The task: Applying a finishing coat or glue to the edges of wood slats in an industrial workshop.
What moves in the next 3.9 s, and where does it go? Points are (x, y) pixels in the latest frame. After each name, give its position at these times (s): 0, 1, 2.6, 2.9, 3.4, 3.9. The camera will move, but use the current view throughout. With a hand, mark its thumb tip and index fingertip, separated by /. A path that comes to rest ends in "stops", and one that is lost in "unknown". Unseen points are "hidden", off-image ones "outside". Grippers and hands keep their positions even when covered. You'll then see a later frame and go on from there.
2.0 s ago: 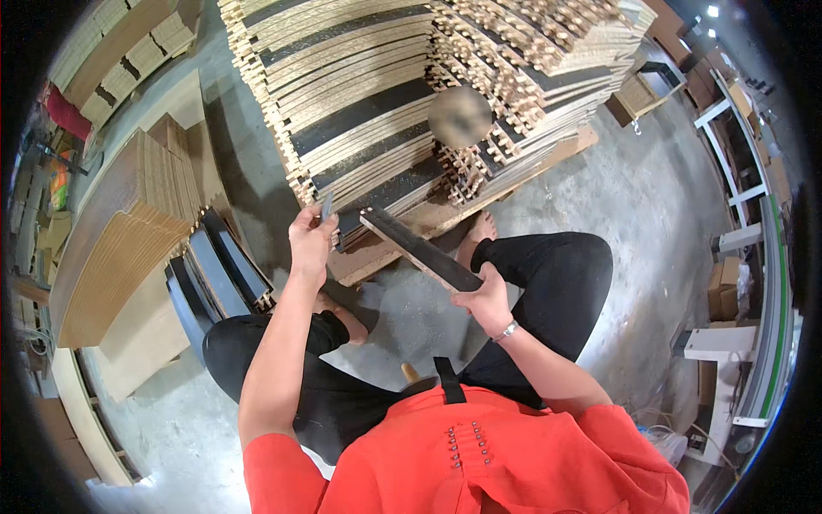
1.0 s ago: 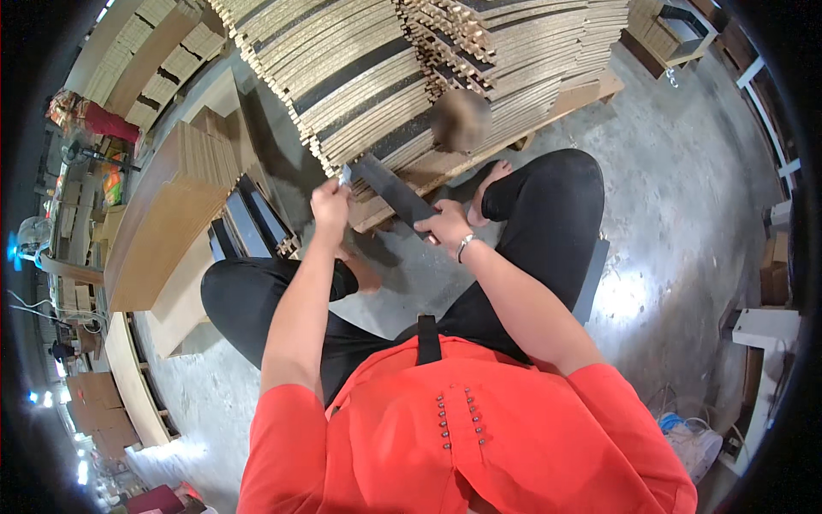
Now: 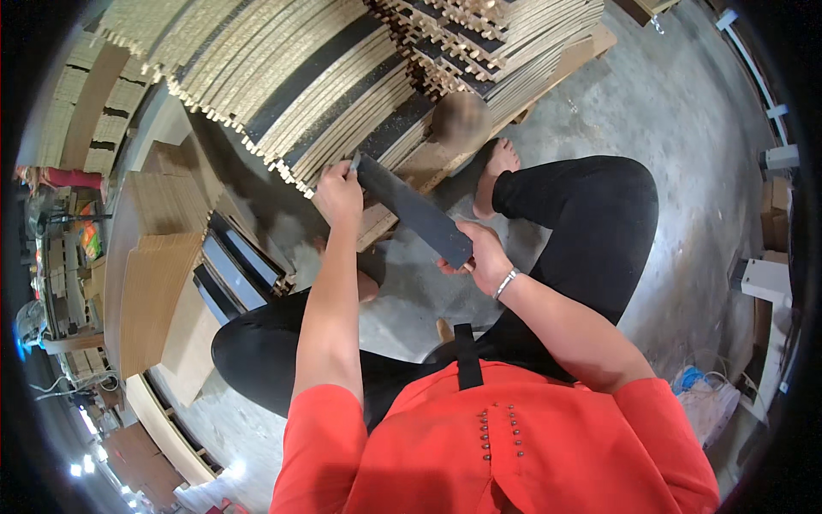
left hand: (351, 172)/(348, 167) (351, 175)/(355, 177) (433, 227)/(435, 228) (431, 222)/(433, 224) (441, 229)/(440, 230) (386, 174)/(384, 176)
right hand: (457, 224)/(449, 233) (477, 215)/(457, 242) (491, 201)/(450, 226) (490, 203)/(452, 228) (489, 206)/(454, 231) (448, 254)/(459, 237)

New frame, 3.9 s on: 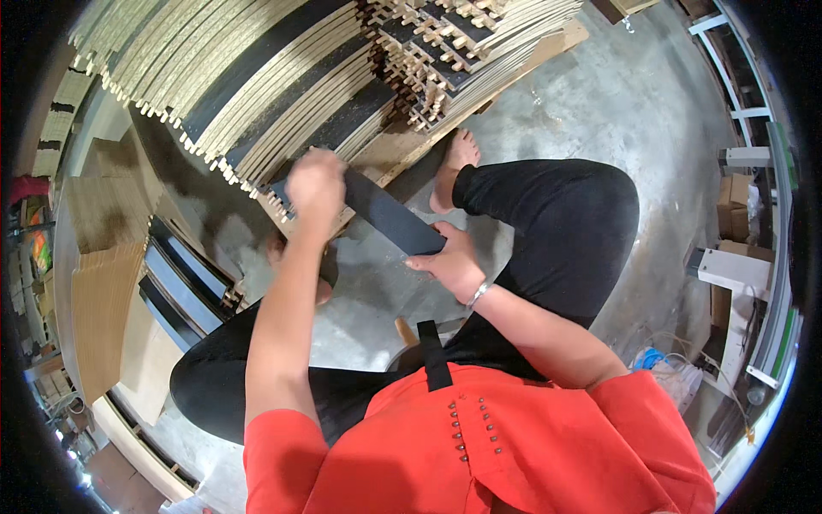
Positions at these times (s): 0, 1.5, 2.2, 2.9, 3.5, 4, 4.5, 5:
black-faced wooden slat: (379, 209) (374, 219) (365, 212) (359, 219) (665, 197) (563, 259) hidden hidden
black-faced wooden slat: (254, 63) (254, 63) (254, 63) (254, 63) (254, 63) (254, 63) (254, 63) (267, 76)
small metal scraper blade: (308, 153) hidden hidden (281, 172) (192, 204) (198, 208) (235, 199) (237, 206)
left hand: (340, 170)/(337, 171) (338, 192)/(338, 196) (400, 244)/(400, 247) (280, 184)/(279, 183) (191, 216)/(190, 212) (199, 217)/(198, 213) (234, 202)/(229, 199) (236, 211)/(230, 208)
right hand: (411, 257)/(420, 237) (431, 232)/(410, 247) (449, 204)/(406, 239) (412, 231)/(397, 246) (666, 274)/(649, 273) (582, 297)/(583, 296) (425, 79)/(395, 37) (359, 39)/(337, 8)

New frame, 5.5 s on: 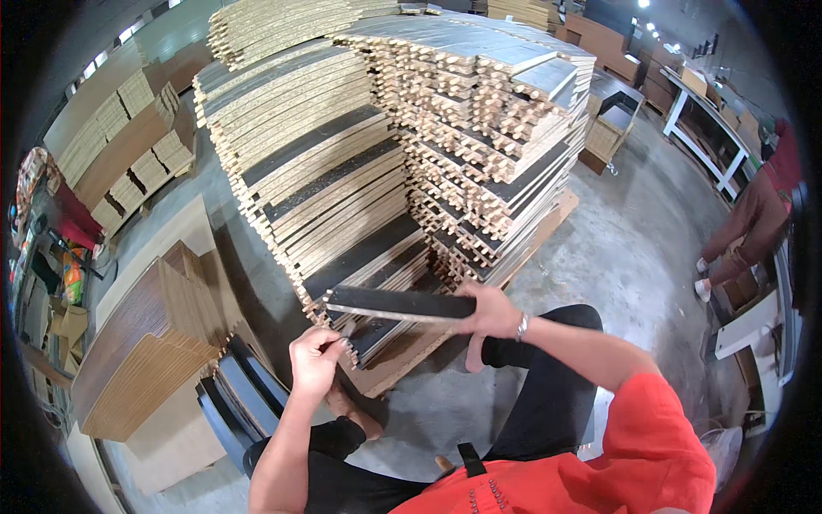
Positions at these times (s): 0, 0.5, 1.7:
black-faced wooden slat: (401, 305) (426, 351) (426, 358)
left hand: (345, 343)/(341, 340) (349, 341)/(352, 341) (411, 351)/(413, 353)
right hand: (454, 328)/(459, 300) (460, 383)/(473, 357) (457, 397)/(463, 370)

